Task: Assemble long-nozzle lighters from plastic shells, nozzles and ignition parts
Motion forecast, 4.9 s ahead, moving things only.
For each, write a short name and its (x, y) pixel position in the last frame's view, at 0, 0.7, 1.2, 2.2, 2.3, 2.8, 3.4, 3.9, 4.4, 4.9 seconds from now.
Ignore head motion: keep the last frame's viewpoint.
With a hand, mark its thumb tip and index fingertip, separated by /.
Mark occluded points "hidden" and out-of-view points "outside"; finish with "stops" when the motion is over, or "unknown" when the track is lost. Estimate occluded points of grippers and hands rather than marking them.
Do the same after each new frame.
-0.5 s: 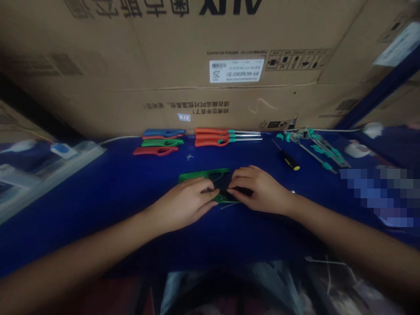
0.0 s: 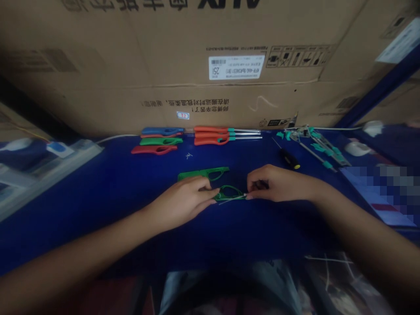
metal nozzle with teal collar: (249, 195) (245, 191) (245, 190) (266, 192) (266, 192) (263, 192) (259, 192) stops
small teal trigger piece: hidden hidden hidden hidden hidden (290, 139) (251, 164) (249, 166) (243, 167) (225, 190)
right hand: (247, 198)/(252, 198) (241, 189)/(251, 191) (240, 190)/(247, 189) (284, 137)/(277, 140) (287, 139)/(282, 141) (288, 143)/(288, 141) (252, 161)/(243, 161) (248, 164)/(244, 167) (248, 170)/(250, 171) (235, 193)/(233, 196)

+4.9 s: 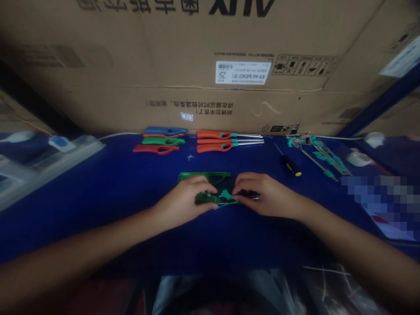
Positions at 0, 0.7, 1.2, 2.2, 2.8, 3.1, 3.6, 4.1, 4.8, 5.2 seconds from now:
metal nozzle with teal collar: (256, 197) (256, 197) (284, 193) (286, 192) (286, 189) (282, 187) (275, 183) stops
clear gas tank with white valve: hidden hidden hidden hidden hidden hidden hidden (301, 142) (287, 131) (214, 188)
left hand: (216, 205)/(219, 193) (217, 205)/(217, 194) (217, 205)/(222, 189) (217, 205)/(224, 197) (216, 205)/(228, 198) (215, 204)/(229, 194) (212, 204)/(226, 195) (207, 205)/(227, 201) (217, 193)/(226, 173) (217, 187)/(222, 186)
right hand: (235, 197)/(233, 200) (232, 199)/(229, 204) (231, 200)/(231, 204) (230, 200)/(234, 204) (233, 199)/(236, 204) (234, 198)/(232, 199) (289, 147)/(286, 140) (295, 148)/(291, 147) (277, 134)/(279, 132) (221, 190)/(217, 188)

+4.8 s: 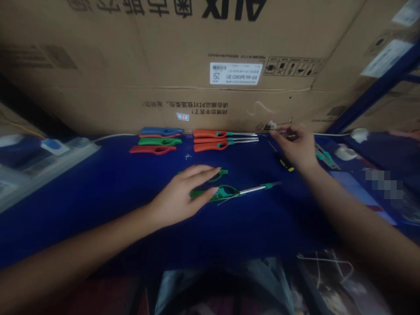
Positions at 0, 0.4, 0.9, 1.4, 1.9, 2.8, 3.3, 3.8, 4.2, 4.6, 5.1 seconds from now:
clear gas tank with white valve: (279, 129) (212, 184) (201, 177) (210, 188) (208, 190) (208, 194) stops
left hand: (215, 189)/(223, 169) (215, 183)/(220, 182) (205, 173)/(207, 184) (214, 189)/(217, 192) (216, 193)/(218, 187) (217, 197)/(219, 190) stops
right hand: (270, 131)/(272, 129) (219, 186)/(215, 184) (231, 199)/(226, 200) (227, 192)/(227, 193) (227, 194)/(227, 195) (227, 195)/(226, 198) (227, 194)/(227, 199) (228, 193)/(228, 196) stops

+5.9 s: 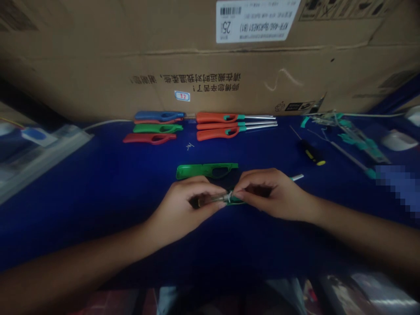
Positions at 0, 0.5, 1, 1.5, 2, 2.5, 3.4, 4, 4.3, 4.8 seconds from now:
metal nozzle with teal collar: (297, 178) (297, 178) (297, 178) (297, 178) (297, 178) (297, 178) (276, 188) (262, 195) stops
left hand: (223, 202)/(228, 194) (225, 202)/(229, 195) (226, 202)/(230, 196) (225, 201)/(229, 196) (225, 202)/(232, 194) (225, 198)/(229, 193) (217, 199)/(218, 194) (215, 204)/(214, 200) (215, 203)/(214, 199) (215, 200)/(216, 198)
right hand: (236, 196)/(234, 200) (236, 196)/(235, 201) (235, 197)/(234, 202) (236, 192)/(239, 193) (235, 190)/(238, 196) (233, 190)/(237, 191) (254, 195)/(246, 192) (264, 195)/(263, 202) (266, 194)/(266, 204) (266, 195)/(269, 203)

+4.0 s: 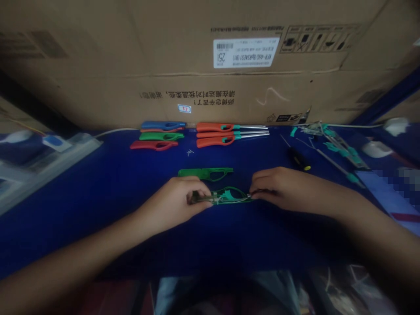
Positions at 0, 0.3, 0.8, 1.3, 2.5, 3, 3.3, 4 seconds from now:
green lighter shell half (base): (221, 197) (221, 197) (222, 196) (221, 195) (218, 197) (218, 192) (219, 192) (216, 187)
metal nozzle with teal collar: (253, 195) (254, 197) (255, 196) (258, 194) hidden hidden (253, 192) (258, 186)
small teal trigger piece: (228, 194) (228, 194) (229, 194) (229, 192) (227, 193) (227, 190) (226, 189) (224, 186)
clear gas tank with white valve: (205, 199) (205, 199) (206, 197) (206, 195) (206, 197) (206, 192) (206, 193) (204, 188)
left hand: (211, 204)/(211, 200) (211, 203)/(211, 200) (211, 200)/(212, 199) (211, 198)/(212, 199) (211, 198)/(209, 202) (210, 195)/(211, 193) (187, 178)/(195, 173) (191, 173)/(194, 170)
right hand: (255, 196)/(255, 202) (257, 195)/(258, 204) (257, 196)/(260, 203) (255, 197)/(253, 200) (239, 214)/(218, 197) (240, 190)/(226, 181) (249, 191)/(245, 187) (242, 191)/(244, 188)

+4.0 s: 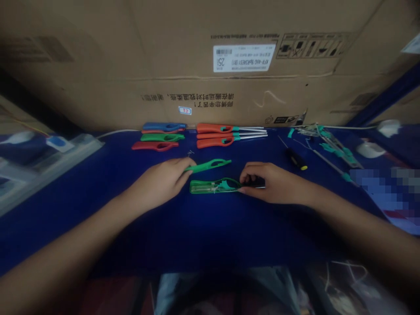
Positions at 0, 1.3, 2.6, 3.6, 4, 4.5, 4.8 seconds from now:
green lighter shell half (cover): (205, 166) (212, 177) (213, 179) (215, 187) (215, 189) (218, 182) (217, 183)
metal nozzle with teal collar: (256, 185) (287, 181) hidden (287, 182) (289, 180) (292, 178) (293, 176)
left hand: (192, 173)/(194, 170) (204, 184)/(207, 179) (204, 180)/(206, 180) (210, 196)/(214, 187) (208, 196)/(215, 188) (206, 190)/(212, 183) (207, 192)/(211, 186)
right hand: (241, 190)/(243, 187) (232, 192)/(235, 190) (240, 175)/(230, 167) (233, 193)/(229, 182) (234, 194)/(231, 184) (238, 187)/(235, 183) (242, 183)/(239, 181)

